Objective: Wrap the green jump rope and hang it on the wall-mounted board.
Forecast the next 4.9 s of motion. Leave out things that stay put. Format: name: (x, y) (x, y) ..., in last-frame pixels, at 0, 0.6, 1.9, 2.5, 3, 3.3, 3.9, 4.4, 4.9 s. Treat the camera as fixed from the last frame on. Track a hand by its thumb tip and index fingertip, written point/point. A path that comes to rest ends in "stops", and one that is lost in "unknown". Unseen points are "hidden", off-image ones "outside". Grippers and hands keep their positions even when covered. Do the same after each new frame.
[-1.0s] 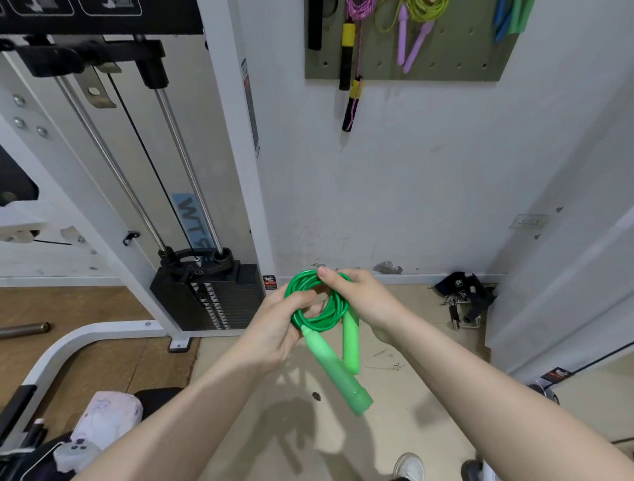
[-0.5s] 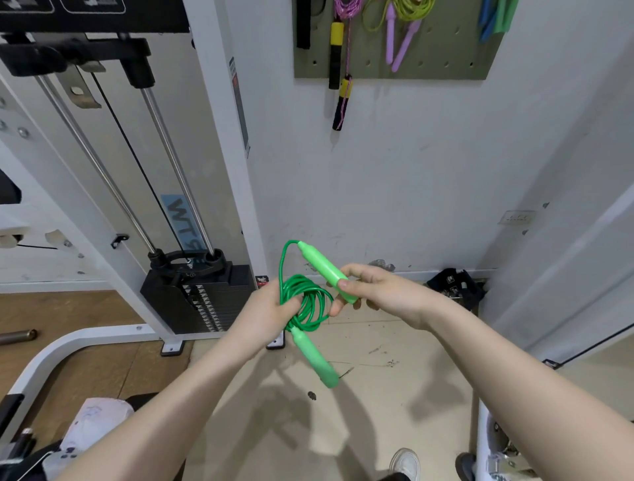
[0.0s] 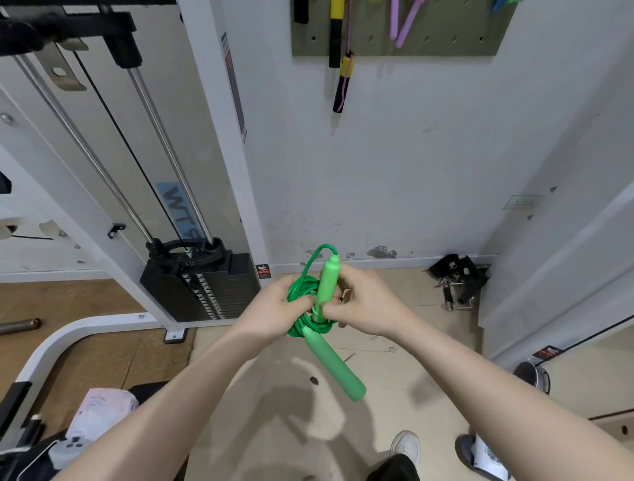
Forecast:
green jump rope with light green handles: (312, 307) (306, 292) (326, 281) (338, 235) (407, 103) (462, 13) outside outside outside
left hand: (315, 297)/(322, 292) (310, 299)/(318, 269) (318, 272)/(335, 261) (334, 224)/(340, 219) (411, 99)/(396, 75) outside outside outside outside
right hand: (323, 307)/(326, 296) (302, 292)/(296, 272) (345, 230)/(342, 278) (338, 230)/(328, 204) (413, 84)/(421, 72) outside outside outside outside

